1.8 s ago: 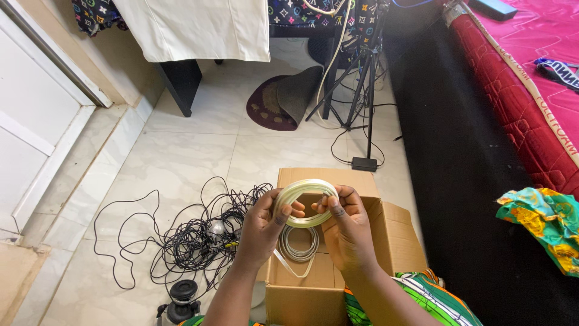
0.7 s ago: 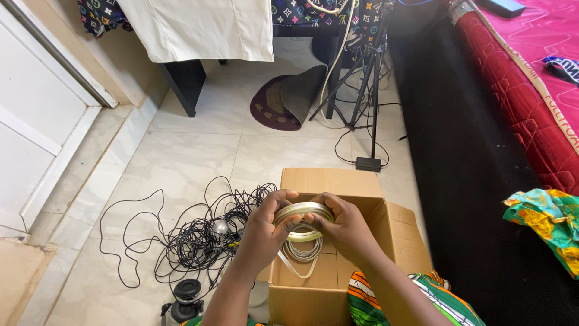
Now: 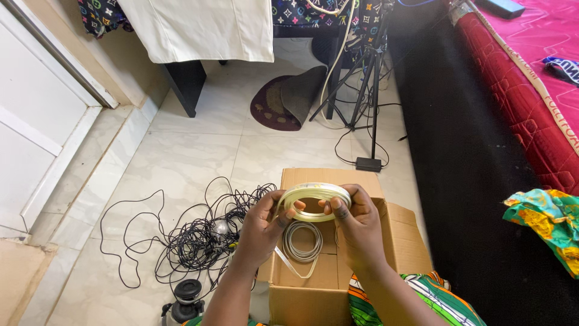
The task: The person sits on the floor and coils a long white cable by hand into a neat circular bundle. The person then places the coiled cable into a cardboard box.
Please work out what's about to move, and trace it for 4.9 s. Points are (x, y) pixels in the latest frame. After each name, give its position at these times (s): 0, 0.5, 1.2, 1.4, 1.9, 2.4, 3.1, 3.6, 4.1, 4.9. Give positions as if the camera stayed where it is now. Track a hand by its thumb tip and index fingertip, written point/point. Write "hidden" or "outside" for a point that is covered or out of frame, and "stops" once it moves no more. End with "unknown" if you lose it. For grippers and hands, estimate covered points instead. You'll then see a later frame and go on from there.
white flat cable coil: (313, 202) (308, 205) (305, 232) (301, 226) (313, 205) (309, 205) (304, 217) (307, 225) (307, 225) (310, 212)
left hand: (292, 209)/(297, 197) (286, 206)/(292, 195) (304, 220)/(302, 199) (301, 217)/(302, 201) (283, 203)/(294, 199) (282, 200)/(290, 195) (285, 203)/(292, 200) (298, 211)/(301, 205) (302, 211)/(303, 200) (286, 205)/(297, 207)
right hand: (334, 199)/(333, 197) (336, 202)/(325, 202) (312, 212)/(304, 227) (313, 211)/(305, 225) (357, 199)/(335, 206) (341, 203)/(327, 207) (320, 208)/(313, 194) (320, 211)/(314, 199) (318, 208)/(316, 201) (338, 198)/(326, 212)

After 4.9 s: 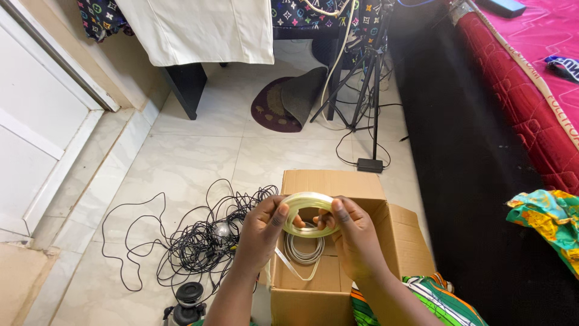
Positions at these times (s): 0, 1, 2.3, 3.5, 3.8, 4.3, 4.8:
white flat cable coil: (309, 214) (305, 234) (313, 215) (312, 212) (307, 211) (303, 226) (305, 240)
left hand: (285, 207)/(296, 209) (302, 229)/(306, 216) (299, 217)/(303, 205) (287, 217)/(299, 210) (282, 214)/(296, 210) (287, 215)/(296, 214) (292, 218)/(298, 204)
right hand: (337, 200)/(325, 214) (312, 221)/(312, 223) (341, 201)/(334, 202) (332, 207)/(328, 204) (327, 209)/(324, 208) (313, 223)/(308, 215) (309, 221)/(310, 237)

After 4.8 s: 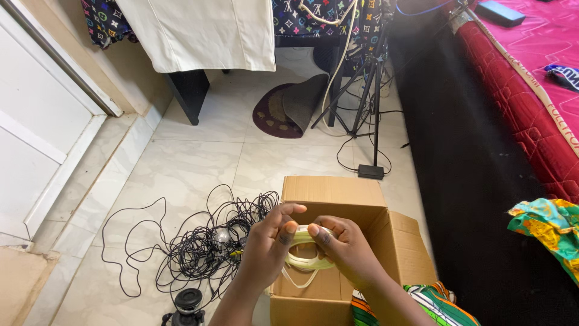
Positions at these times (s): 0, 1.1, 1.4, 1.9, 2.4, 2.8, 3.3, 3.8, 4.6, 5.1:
white flat cable coil: (308, 246) (319, 230) (319, 231) (316, 244) (308, 231) (308, 228) (307, 229) (311, 227) (305, 250) (302, 248)
left hand: (295, 224)/(301, 210) (307, 228)/(305, 225) (307, 227)/(306, 224) (313, 243)/(309, 228) (296, 227)/(300, 220) (283, 220)/(275, 203) (288, 229)/(277, 205) (283, 224)/(294, 214) (306, 238)/(297, 231) (301, 239)/(296, 233)
right hand: (312, 228)/(312, 243) (328, 220)/(330, 211) (327, 218)/(330, 211) (319, 234)/(320, 242) (334, 215)/(327, 226) (343, 217)/(329, 224) (342, 216)/(327, 225) (349, 215)/(333, 224) (308, 237)/(308, 250) (305, 234)/(311, 248)

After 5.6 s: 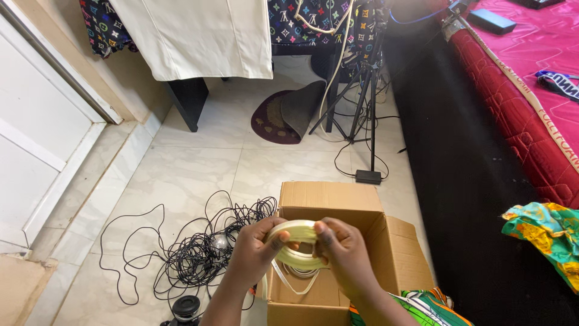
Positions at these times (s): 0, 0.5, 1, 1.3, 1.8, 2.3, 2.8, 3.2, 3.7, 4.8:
white flat cable coil: (299, 243) (306, 229) (298, 249) (295, 255) (297, 255) (299, 259) (295, 251) (297, 247) (309, 237) (296, 251)
left hand: (288, 235)/(296, 231) (269, 226)/(293, 226) (292, 236)/(291, 243) (292, 237)/(292, 244) (295, 238)/(289, 235) (298, 246)/(291, 244) (280, 235)/(290, 237) (281, 237)/(287, 232) (273, 232)/(296, 225) (280, 223)/(287, 236)
right hand: (317, 223)/(312, 240) (351, 212)/(332, 227) (306, 234)/(303, 235) (306, 234)/(305, 241) (308, 235)/(305, 240) (308, 241)/(302, 247) (307, 236)/(303, 259) (318, 231)/(310, 256) (356, 220)/(326, 244) (296, 247)/(298, 236)

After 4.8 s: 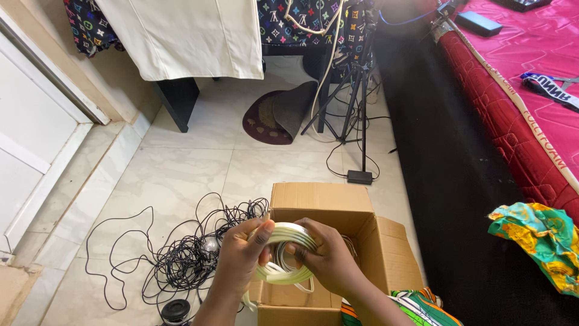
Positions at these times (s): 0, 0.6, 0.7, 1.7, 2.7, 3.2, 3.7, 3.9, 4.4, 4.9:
white flat cable coil: (287, 253) (289, 247) (289, 248) (294, 248) (301, 258) (302, 251) (301, 252) (301, 250) (300, 245) (291, 247)
left hand: (270, 225)/(277, 237) (280, 234)/(282, 234) (282, 234)/(284, 234) (287, 236)/(285, 236) (277, 266)/(286, 245) (282, 255)/(283, 239) (286, 248)/(282, 240) (292, 245)/(286, 241) (292, 235)/(280, 233) (289, 237)/(287, 233)
right hand: (286, 249)/(288, 237) (290, 238)/(293, 232) (292, 238)/(294, 232) (295, 239)/(296, 228) (304, 241)/(304, 240) (303, 234)/(305, 231) (302, 236)/(301, 231) (304, 237)/(304, 231) (303, 226)/(302, 222) (294, 231)/(292, 228)

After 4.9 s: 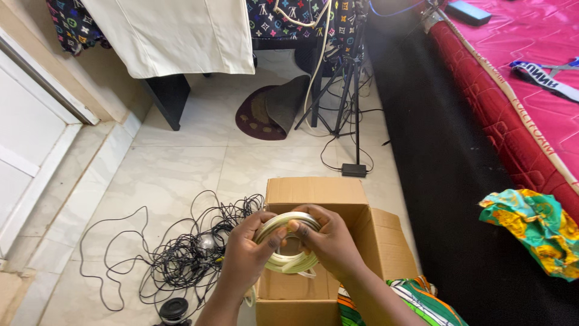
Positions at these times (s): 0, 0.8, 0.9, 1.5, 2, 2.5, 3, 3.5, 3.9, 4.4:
white flat cable coil: (289, 241) (291, 248) (290, 247) (290, 247) (290, 248) (288, 253) (283, 251) (278, 248) (270, 239) (271, 243)
left hand: (286, 231)/(284, 228) (288, 233)/(284, 231) (287, 232)/(281, 232) (284, 230)/(279, 230) (278, 232)/(280, 234) (277, 223)/(272, 224) (265, 224)/(261, 224) (259, 225)/(257, 222) (239, 216)/(243, 218) (246, 219)/(249, 221)
right hand: (291, 225)/(289, 222) (295, 231)/(293, 226) (294, 229)/(292, 222) (291, 226)/(289, 232) (297, 220)/(292, 233) (303, 221)/(284, 227) (283, 246)/(277, 218) (294, 235)/(279, 216) (283, 241)/(282, 240) (293, 246)/(281, 236)

